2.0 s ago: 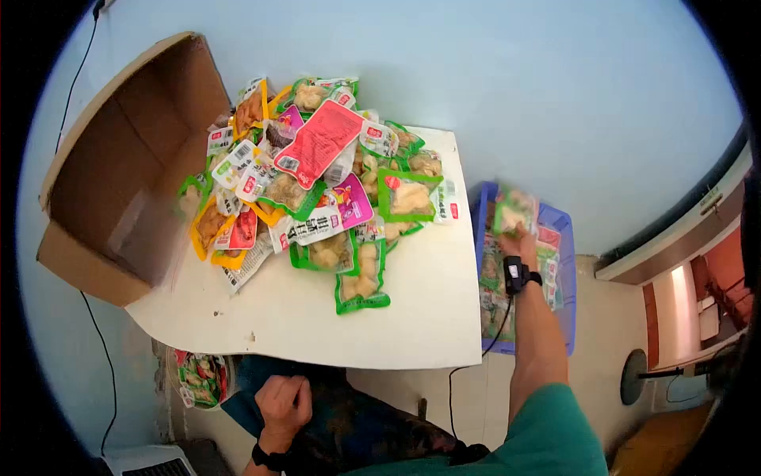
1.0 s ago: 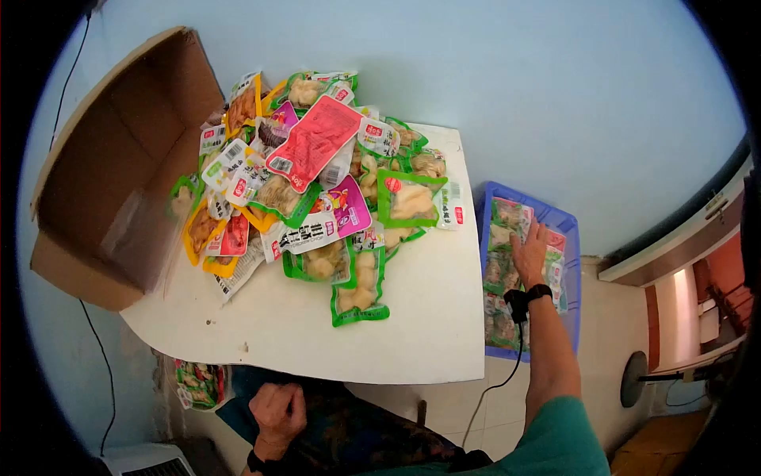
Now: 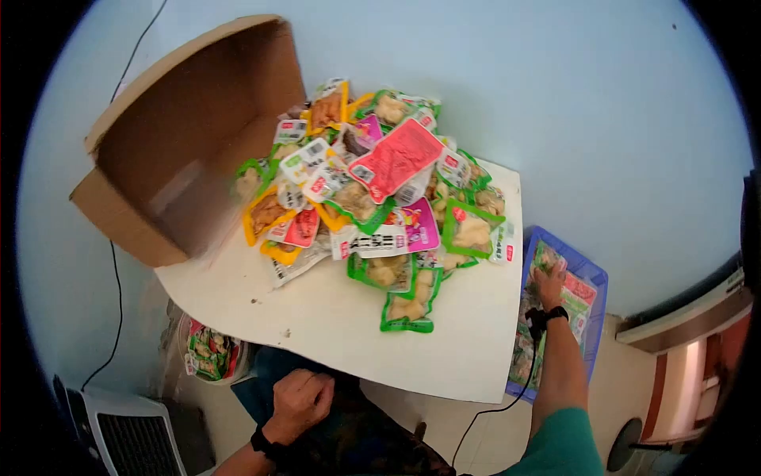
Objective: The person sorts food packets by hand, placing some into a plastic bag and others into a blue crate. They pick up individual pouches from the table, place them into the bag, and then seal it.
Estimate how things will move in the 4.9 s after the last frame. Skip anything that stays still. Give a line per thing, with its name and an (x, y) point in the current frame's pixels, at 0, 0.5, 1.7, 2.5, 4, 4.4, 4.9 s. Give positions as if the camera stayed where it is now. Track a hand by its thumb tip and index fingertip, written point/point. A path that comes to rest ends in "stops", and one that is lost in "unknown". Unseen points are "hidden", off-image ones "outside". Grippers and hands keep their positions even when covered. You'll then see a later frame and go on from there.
clear zip bag: hidden hidden (192, 220) (211, 199) (261, 362) (269, 369) (280, 376)
left hand: (329, 383)/(326, 384) (326, 389)/(321, 390) (222, 248)/(213, 243) (215, 209)/(216, 208) (307, 404)/(301, 404) (295, 403)/(295, 399) (289, 401)/(285, 393)
right hand: (538, 268)/(559, 260) (574, 296)/(572, 284) (293, 283)/(273, 299) (290, 291)/(273, 307) (339, 384)/(329, 381) (344, 391)/(343, 376) (364, 394)/(373, 368)

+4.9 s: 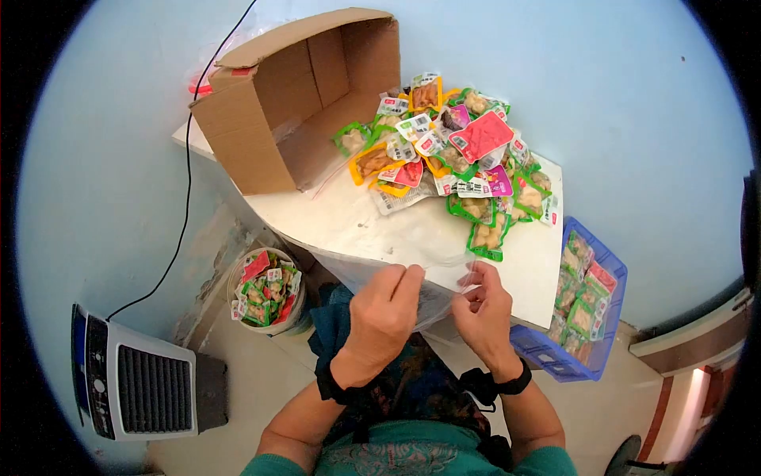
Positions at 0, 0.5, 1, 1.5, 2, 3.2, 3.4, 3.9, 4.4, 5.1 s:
clear zip bag: (398, 269) (398, 259) (396, 250) (389, 254) (391, 247) (392, 225) (393, 222) (376, 216) stops
purple and white snack packet: (478, 184) (478, 184) (478, 184) (478, 184) (481, 187) (444, 269) (420, 239) (389, 229) (374, 224) (363, 220)
left hand: (410, 284)/(417, 268) (422, 291)/(430, 278) (404, 292)/(409, 275) (393, 285)/(395, 274) (397, 274)/(396, 266) (444, 275)/(455, 256) (439, 282)/(453, 267) (411, 264)/(409, 254) (407, 260)/(403, 250) (403, 257)/(402, 248)
right hand: (458, 294)/(467, 272) (429, 305)/(429, 268) (415, 299)/(413, 263) (509, 199)/(515, 196) (500, 181)/(500, 190) (461, 281)/(456, 249) (442, 267)/(434, 238) (406, 238)/(396, 227) (402, 236)/(394, 236) (384, 261)/(380, 256)

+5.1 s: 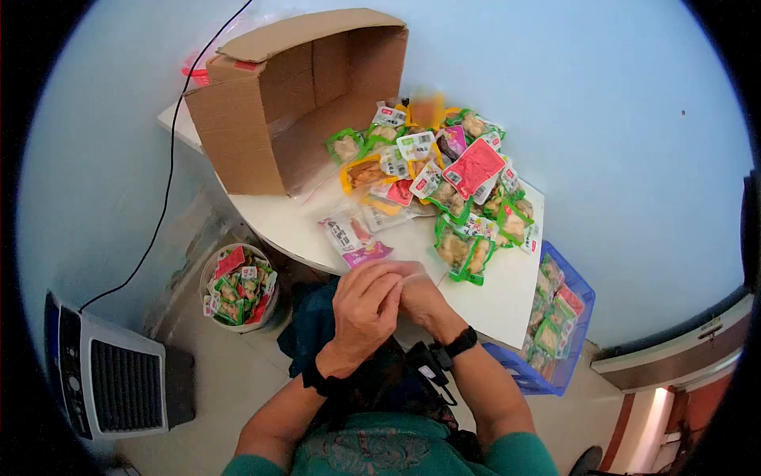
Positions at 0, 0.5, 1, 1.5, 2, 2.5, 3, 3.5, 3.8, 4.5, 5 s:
clear zip bag: (369, 238) (378, 243) (378, 246) (381, 249) (392, 246) (393, 249) (395, 249) (394, 249) (394, 249) (374, 244) (367, 248)
dark green snack pouch with white label: (454, 243) (454, 243) (457, 245) (514, 263) (502, 302) (500, 302) (499, 311) (498, 318) (497, 316) (500, 312) (426, 305)
right hand: (373, 282)/(369, 275) (491, 256)/(485, 243) (485, 245)/(479, 239) (532, 278)/(533, 274) (519, 318)/(531, 306) (513, 316)/(528, 311) (509, 340)/(511, 331) (503, 348)/(521, 320) (496, 342)/(522, 315) (516, 338)/(515, 319) (451, 312)/(439, 300)

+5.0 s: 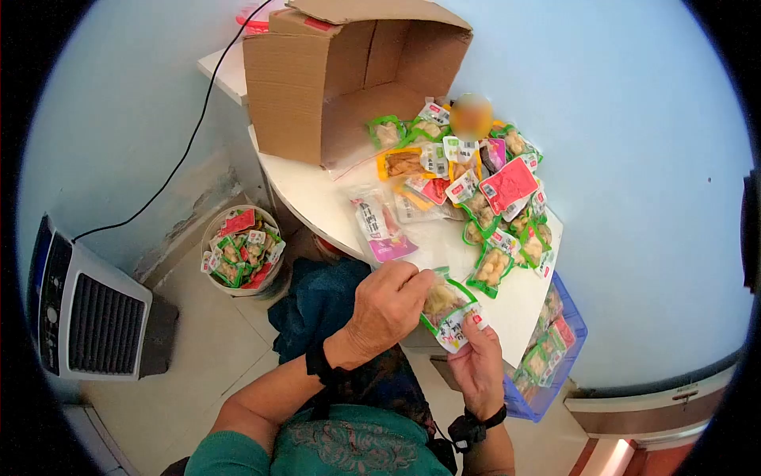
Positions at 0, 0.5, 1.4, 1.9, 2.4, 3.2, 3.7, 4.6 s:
clear zip bag: (402, 238) (405, 234) (398, 229) (406, 224) (408, 220) (423, 236) (427, 238) (415, 233)
purple and white snack packet: (380, 226) (378, 225) (368, 228) (374, 230) (381, 228) (399, 233) (402, 237) (392, 232)
dark green snack pouch with white label: (448, 307) (478, 306) (412, 244) (402, 206) (398, 202) (415, 202) (418, 204) (407, 200)
right hand: (468, 318)/(458, 304) (506, 323)/(503, 304) (434, 273)/(429, 252) (415, 219)/(409, 210) (409, 217)/(402, 220) (497, 288)/(489, 280) (542, 260)/(557, 250) (553, 267)/(555, 261)

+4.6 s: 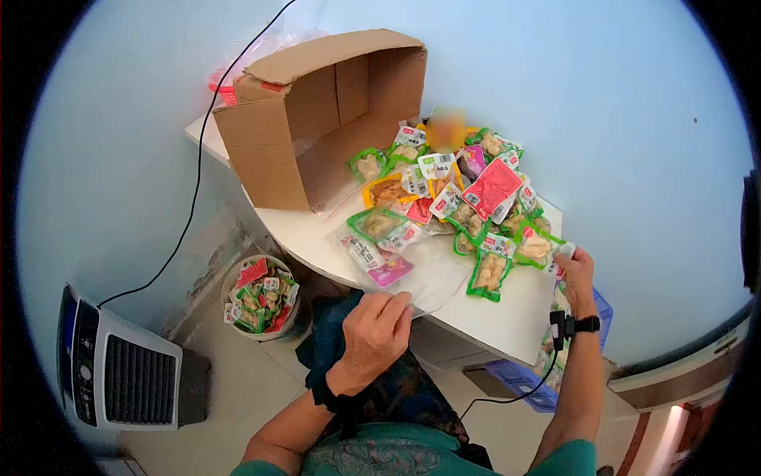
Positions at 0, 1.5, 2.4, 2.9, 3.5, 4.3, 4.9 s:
clear zip bag: (396, 256) (379, 257) (379, 248) (388, 252) (390, 251) (395, 254) (392, 264)
purple and white snack packet: (375, 259) (349, 249) (372, 261) (385, 268) stops
light green pouch with pale food: (541, 249) (397, 271) (362, 241) stops
red snack packet: (491, 188) (491, 188) (491, 188) (491, 188) (492, 182) (528, 256) (449, 316)
right hand: (555, 257)/(557, 250) (427, 297)/(421, 270) (385, 267)/(380, 255) (495, 236)/(492, 230) (463, 204)/(487, 186) (568, 267)/(559, 264) (486, 327)/(469, 315)

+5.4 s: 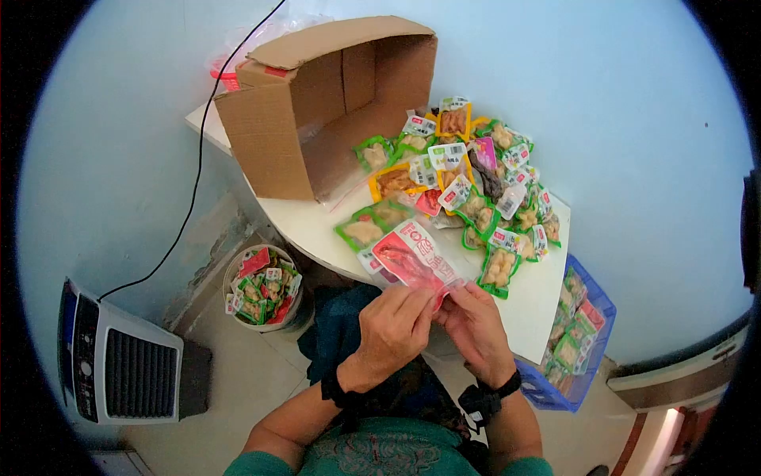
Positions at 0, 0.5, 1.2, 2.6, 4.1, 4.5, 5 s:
clear zip bag: (398, 252) (401, 250) (399, 246) (410, 256) (423, 367) (430, 369) (432, 372)
red snack packet: (416, 262) (407, 240) (395, 225) (413, 229) (453, 368) (460, 370) (459, 368)
left hand: (430, 300)/(430, 292) (431, 304)/(431, 298) (433, 306)/(434, 300) (409, 319)/(420, 298) (401, 360)/(399, 341) (413, 358)/(408, 352) (415, 361)/(415, 358)
right hand: (458, 282)/(439, 275) (432, 256)/(423, 248) (421, 235)/(415, 247) (478, 283)/(481, 266) (477, 341)/(479, 337) (482, 352)/(483, 345) (471, 355)/(470, 346)

